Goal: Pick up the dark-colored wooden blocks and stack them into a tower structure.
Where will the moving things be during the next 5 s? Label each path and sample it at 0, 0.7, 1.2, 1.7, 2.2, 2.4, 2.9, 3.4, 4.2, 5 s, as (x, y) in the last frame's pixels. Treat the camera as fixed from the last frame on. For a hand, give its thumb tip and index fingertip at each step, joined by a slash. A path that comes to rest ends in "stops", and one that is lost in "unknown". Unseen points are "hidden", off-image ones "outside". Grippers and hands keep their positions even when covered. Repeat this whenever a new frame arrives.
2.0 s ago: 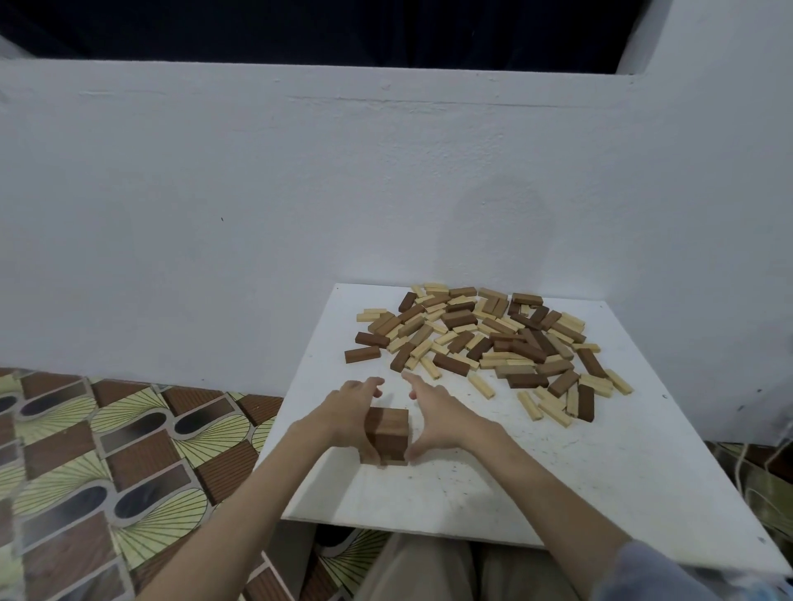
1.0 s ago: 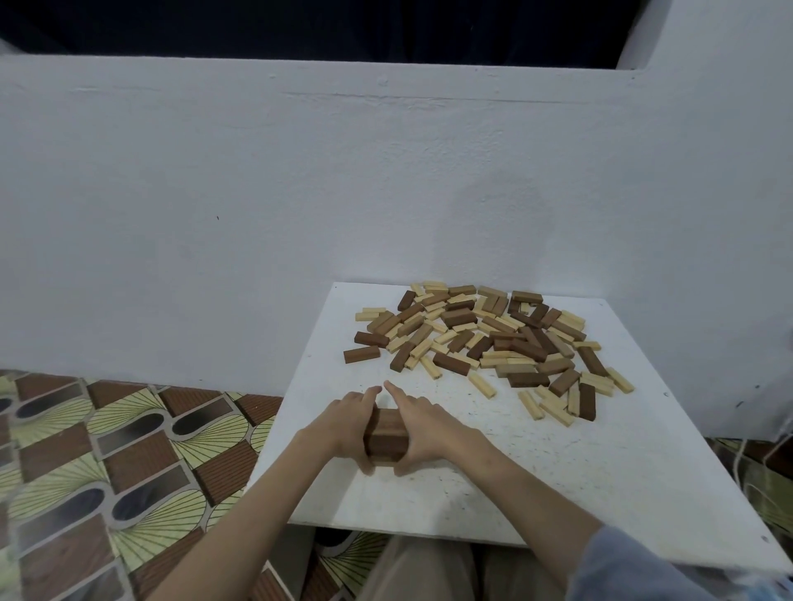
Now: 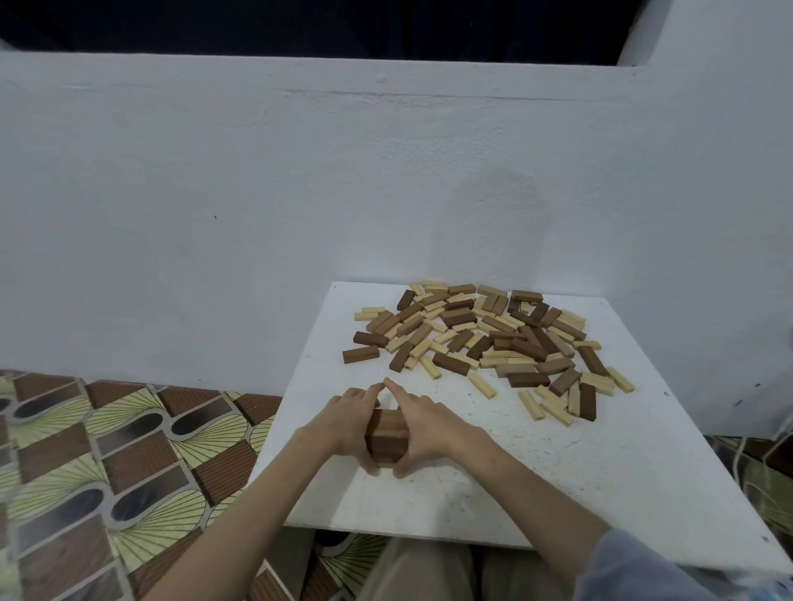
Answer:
tan-brown wooden block: (517, 369) (517, 369) (517, 369) hidden hidden hidden hidden hidden (476, 428) (474, 430)
dark brown wooden block: (528, 379) (528, 379) (535, 377) (532, 383) (521, 387) (514, 395) (506, 410) (492, 423) (492, 424) (488, 430)
dark brown wooden block: (587, 401) (587, 401) (590, 406) (594, 410) (599, 418) (592, 412) (532, 422) (518, 418) (511, 421) (506, 428)
left hand: (383, 468)/(385, 383) (466, 388)/(466, 381) (518, 386)/(528, 374) (524, 383)/(535, 359) (512, 388)/(512, 372) (507, 400)/(504, 376) (502, 421)/(489, 391) (492, 420)/(471, 399) (483, 453)/(487, 393) (482, 457)/(483, 397)
right hand: (392, 473)/(381, 374) (512, 413)/(507, 390) (591, 402)/(577, 387) (606, 403)/(592, 390) (618, 422)/(589, 395) (602, 422)/(587, 401) (523, 427)/(523, 420) (510, 424)/(515, 405) (503, 455)/(493, 382) (494, 455)/(483, 387)

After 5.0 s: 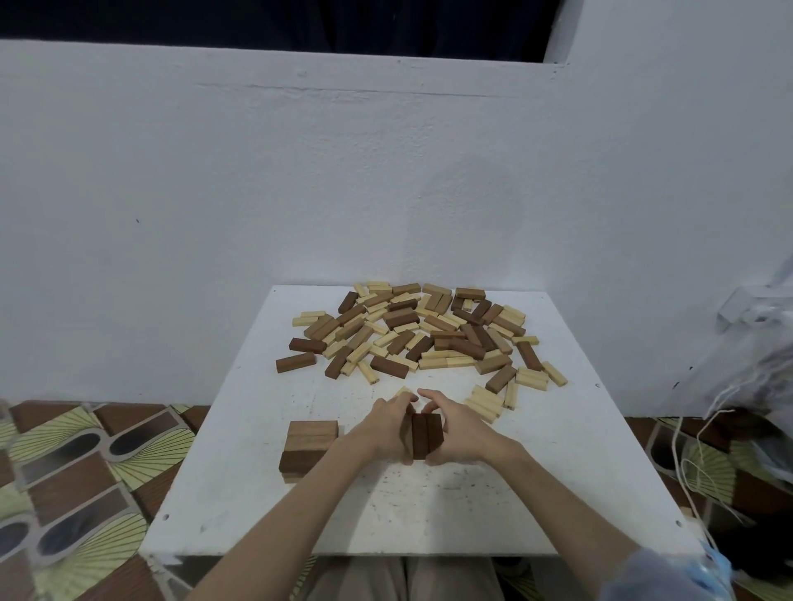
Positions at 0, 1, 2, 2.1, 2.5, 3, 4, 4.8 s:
tan-brown wooden block: (408, 435) (407, 435) (362, 411) (347, 411) (302, 428) (291, 436) stops
dark brown wooden block: (420, 435) (419, 435) (377, 413) (362, 412) (320, 429) (310, 438) stops
dark brown wooden block: (435, 432) (434, 434) (393, 413) (379, 412) (338, 427) (328, 436) stops
left hand: (414, 463)/(417, 400) (421, 463)/(417, 395) (378, 438)/(379, 365) (363, 438)/(362, 365) (315, 456)/(315, 373) (302, 462)/(305, 384) (300, 477)/(306, 388) (303, 472)/(305, 386)
right hand: (425, 460)/(418, 390) (420, 464)/(419, 390) (374, 439)/(376, 361) (357, 440)/(363, 359) (312, 457)/(322, 369) (300, 468)/(312, 375) (309, 479)/(321, 380) (294, 475)/(310, 377)

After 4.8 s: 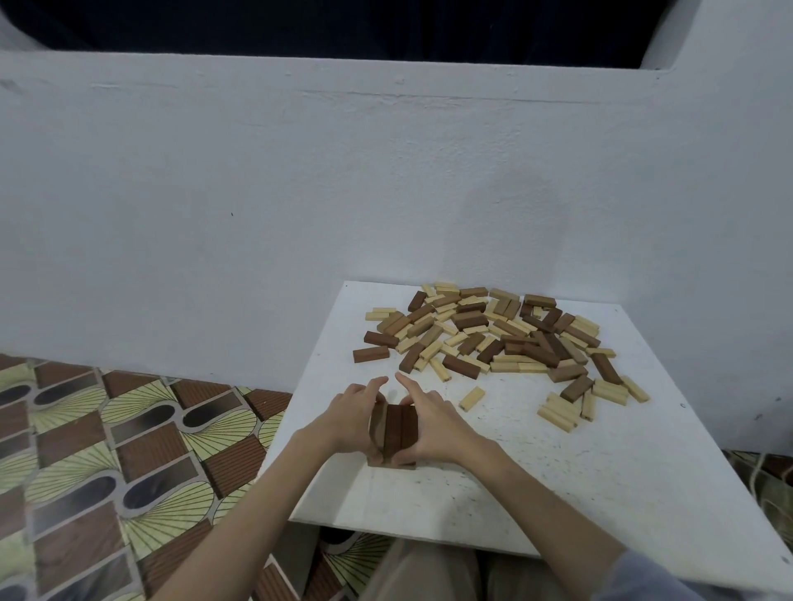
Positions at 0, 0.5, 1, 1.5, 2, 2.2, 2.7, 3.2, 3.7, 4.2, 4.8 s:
dark brown wooden block: (461, 366) (461, 366) (461, 366) (461, 366) (461, 366) (461, 366) (468, 368) (475, 371) (489, 379) (504, 387) (500, 441)
tan-brown wooden block: (567, 372) (567, 372) (567, 372) (567, 372) (567, 372) (567, 372) (567, 372) (567, 372) (564, 373) (556, 374) (512, 425)
left hand: (387, 457)/(388, 377) (391, 457)/(391, 379) (395, 456)/(398, 377) (394, 459)/(399, 378) (433, 401)/(414, 357) (453, 383)/(449, 359) (486, 375)/(489, 366) (473, 369)/(474, 348) (472, 361)/(468, 351) (499, 388)/(497, 362) (488, 440)/(491, 400)
right hand: (383, 459)/(396, 368) (384, 457)/(397, 369) (389, 460)/(398, 368) (382, 461)/(399, 367) (445, 427)/(454, 353) (492, 404)/(495, 369) (579, 402)/(556, 386) (581, 394)/(555, 383) (575, 372)/(569, 357) (566, 379)/(564, 367) (520, 430)/(515, 416)

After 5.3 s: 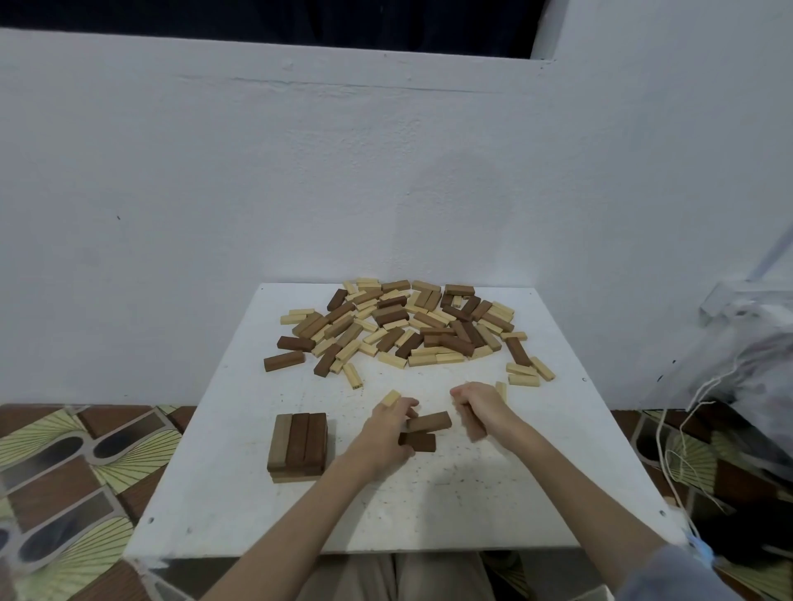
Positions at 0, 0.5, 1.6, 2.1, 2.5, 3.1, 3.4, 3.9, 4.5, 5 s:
dark brown wooden block: (418, 442) (423, 453) (417, 445) (413, 444) (414, 441) (413, 441) (412, 441) (413, 440) (412, 434) (379, 409)
tan-brown wooden block: (429, 423) (427, 419) (415, 417) (409, 415) (408, 414) (409, 412) (408, 412) (409, 413) (409, 404) (378, 379)
medium brown wooden block: (472, 421) (437, 431) (416, 431) (410, 429) (410, 426) (410, 425) (409, 426) (410, 425) (411, 418) (378, 392)
left hand: (411, 446)/(418, 400) (422, 462)/(415, 424) (415, 458)/(407, 400) (408, 455)/(396, 396) (410, 453)/(387, 406) (409, 451)/(386, 407) (405, 450)/(386, 411) (403, 449)/(386, 409) (402, 439)/(384, 398) (369, 416)/(352, 372)
right hand: (462, 400)/(459, 401) (446, 424)/(455, 419) (445, 428)/(437, 419) (435, 434)/(434, 420) (436, 431)/(431, 420) (437, 428)/(432, 416) (436, 428)/(432, 415) (434, 430)/(431, 417) (436, 420)/(431, 410) (410, 385)/(403, 385)

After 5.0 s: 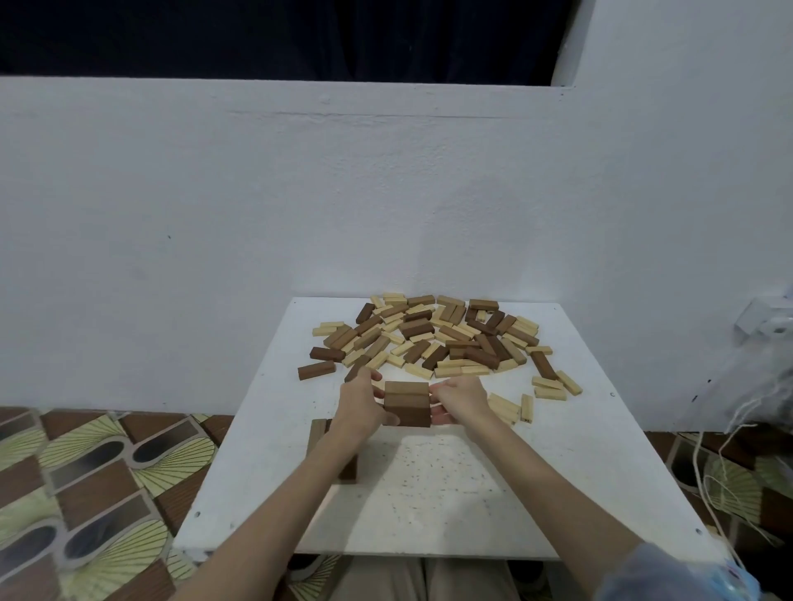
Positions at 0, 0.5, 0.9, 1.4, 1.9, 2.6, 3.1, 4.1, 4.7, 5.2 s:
dark brown wooden block: (408, 416) (356, 420) (341, 434) (334, 449) stops
tan-brown wooden block: (406, 388) (355, 390) (340, 403) (334, 418) stops
medium brown wooden block: (406, 400) (355, 403) (340, 417) (332, 433) stops
left hand: (399, 423)/(381, 380) (346, 428)/(330, 379) (329, 442)/(311, 396) (318, 461)/(305, 411) (303, 384)/(287, 413) (305, 383)/(306, 432) (299, 373)/(300, 428) (333, 432)/(325, 372) (328, 480)/(331, 395) (330, 471)/(336, 390)
right hand: (438, 394)/(430, 395) (386, 393)/(384, 392) (373, 408)/(371, 403) (366, 424)/(362, 419) (365, 396)/(372, 419) (354, 383)/(311, 443) (363, 373)/(326, 425) (326, 400)/(350, 373) (331, 480)/(332, 375) (334, 474)/(331, 376)

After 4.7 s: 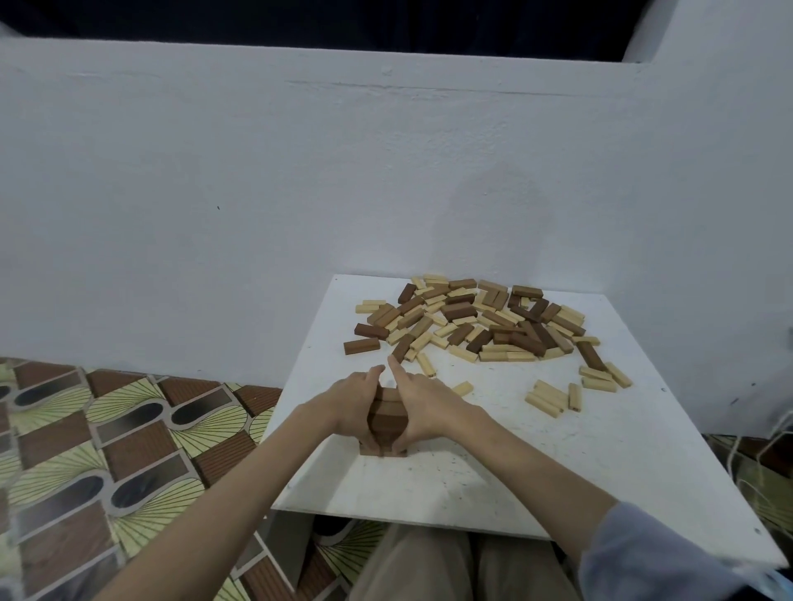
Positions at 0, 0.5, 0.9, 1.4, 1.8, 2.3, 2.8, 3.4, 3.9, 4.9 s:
left hand: (383, 452)/(384, 371) (385, 443)/(389, 366) (390, 446)/(388, 357) (370, 461)/(354, 388) (374, 452)/(362, 381) (373, 445)/(363, 378) (376, 441)/(368, 372) (340, 374)/(351, 368) (350, 394)/(363, 381) (354, 364)/(354, 356)
right hand: (388, 451)/(387, 351) (389, 446)/(386, 352) (389, 456)/(401, 343) (393, 456)/(421, 373) (390, 456)/(415, 372) (384, 444)/(411, 363) (385, 442)/(406, 359) (400, 384)/(422, 366) (401, 391)/(407, 387) (448, 365)/(441, 363)

